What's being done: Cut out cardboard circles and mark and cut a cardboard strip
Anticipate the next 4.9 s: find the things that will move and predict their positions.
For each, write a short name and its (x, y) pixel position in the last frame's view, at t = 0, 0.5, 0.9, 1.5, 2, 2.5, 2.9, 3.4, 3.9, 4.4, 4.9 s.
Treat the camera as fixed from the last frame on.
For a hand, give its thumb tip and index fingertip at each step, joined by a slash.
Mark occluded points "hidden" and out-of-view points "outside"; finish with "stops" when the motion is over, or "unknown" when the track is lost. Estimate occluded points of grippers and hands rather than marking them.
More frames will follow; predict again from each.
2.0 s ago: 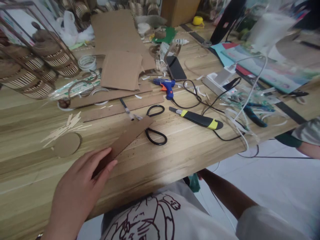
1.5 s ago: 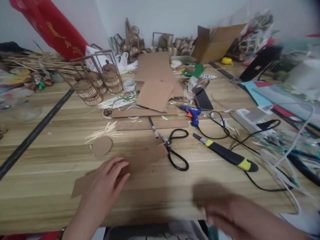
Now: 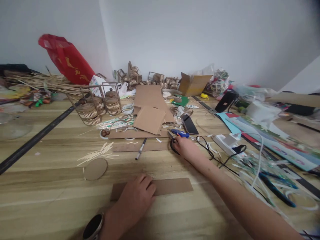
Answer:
wide cardboard strip: (152, 188) (154, 188) (154, 188) (154, 189) (155, 187) (150, 191) (145, 177) (147, 177) (146, 177) (145, 177) (148, 177)
narrow cardboard strip: (144, 146) (144, 146) (144, 146) (144, 146) (147, 155) (150, 183) (146, 170) (147, 169) (147, 169) (145, 170) (148, 170)
black-handled scissors: (174, 141) (166, 132) (161, 132) (166, 132) stops
left hand: (153, 197)/(153, 193) (157, 197)/(153, 192) (157, 197)/(153, 193) (156, 197)/(153, 193) (157, 195)/(154, 192) (139, 196)/(137, 184) (126, 183)/(129, 178) (124, 180)/(127, 175) (118, 179)/(125, 170) (115, 180)/(122, 171) (116, 180)/(124, 177)
right hand: (174, 144)/(175, 144) (164, 136)/(166, 132) (158, 137)/(158, 137) (153, 148)/(154, 145) (154, 155)/(157, 157) (170, 194)/(166, 179) (166, 173)/(161, 164) (171, 168)/(168, 161) (173, 168)/(170, 162) (173, 167)/(169, 162) (177, 165)/(173, 159)

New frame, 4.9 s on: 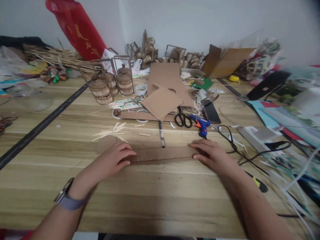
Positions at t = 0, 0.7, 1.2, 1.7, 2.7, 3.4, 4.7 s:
left hand: (128, 159)/(136, 157) (127, 160)/(134, 158) (127, 160)/(135, 157) (128, 160)/(136, 157) (127, 160)/(136, 155) (127, 161)/(138, 159) (135, 155)/(156, 158)
right hand: (192, 153)/(188, 147) (199, 156)/(192, 150) (198, 156)/(192, 150) (198, 156)/(192, 149) (189, 157)/(183, 148) (189, 157)/(181, 150) (189, 157)/(179, 156)

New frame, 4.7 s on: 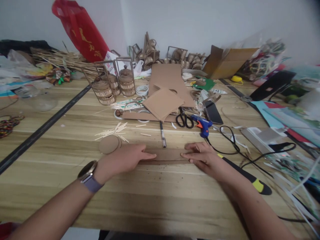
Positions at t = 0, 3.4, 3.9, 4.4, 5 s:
narrow cardboard strip: (166, 155) (186, 154) (165, 157) stops
black and clear pen: (163, 135) (188, 170) (216, 170) (242, 176) (205, 163)
left hand: (136, 155)/(156, 157) (169, 160)/(176, 158) (150, 153)/(181, 158) stops
right hand: (190, 157)/(180, 156) (166, 165)/(163, 165) (193, 164)/(189, 165) (215, 164)/(213, 164) (196, 156)/(192, 159)

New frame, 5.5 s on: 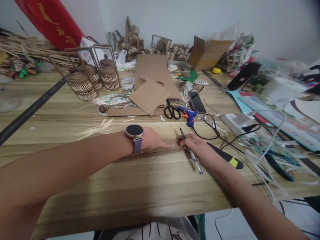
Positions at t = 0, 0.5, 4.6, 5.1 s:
narrow cardboard strip: (159, 148) (159, 148) (153, 150) (151, 147)
black and clear pen: (191, 151) (192, 153) (190, 151) (181, 152)
left hand: (142, 149)/(173, 146) (141, 149)/(173, 146) (148, 147)/(171, 148) (131, 154)/(138, 153)
right hand: (185, 145)/(180, 149) (185, 146)/(182, 151) (176, 147)/(175, 144) (171, 148)/(170, 150)

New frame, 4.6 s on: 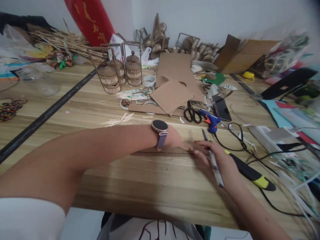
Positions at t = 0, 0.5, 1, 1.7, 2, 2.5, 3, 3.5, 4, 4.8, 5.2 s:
black and clear pen: (213, 159) (200, 158) (200, 158) (200, 158) (200, 158) (200, 159) (200, 159) (200, 159) (211, 161) (158, 162) (154, 163)
left hand: (164, 146)/(189, 151) (148, 150)/(155, 151) (144, 149)/(152, 150) (145, 149)/(153, 150) (145, 148)/(154, 149) (145, 147)/(162, 148) (144, 151)/(162, 148) (148, 149)/(162, 148) (149, 146)/(164, 148) (151, 145)/(164, 149) (151, 144)/(164, 149)
right hand: (197, 152)/(195, 148) (189, 152)/(187, 153) (189, 152)/(187, 153) (189, 152)/(187, 153) (189, 152)/(187, 153) (189, 152)/(187, 153) (190, 152)/(187, 153) (189, 152)/(187, 153) (197, 150)/(192, 145) (143, 156)/(136, 156) (140, 156)/(133, 155)

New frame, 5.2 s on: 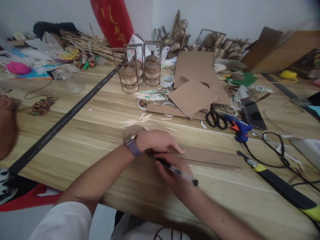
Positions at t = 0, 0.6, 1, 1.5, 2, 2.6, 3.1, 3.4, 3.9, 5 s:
narrow cardboard strip: (190, 155) (191, 155) (191, 155) (189, 154) (190, 153) (191, 153) (187, 154) (186, 146) (183, 136) (185, 137)
black and clear pen: (175, 170) (174, 168) (185, 169) (238, 180) (202, 174) (213, 174) (263, 186) (220, 161) (211, 143) (206, 127)
left hand: (169, 148)/(183, 154) (171, 149)/(182, 154) (169, 149)/(183, 154) (167, 152)/(183, 153) (167, 151)/(183, 153) (167, 152)/(183, 154) (167, 153)/(182, 154) (172, 142)/(179, 139) (174, 163)/(176, 152) (172, 157)/(177, 154)
right hand: (160, 161)/(153, 159) (158, 159)/(151, 158) (166, 160)/(160, 159) (209, 167)/(203, 165) (181, 164)/(176, 162) (189, 163)/(183, 162) (236, 165)/(227, 156) (205, 153)/(201, 151) (218, 135)/(211, 128) unknown

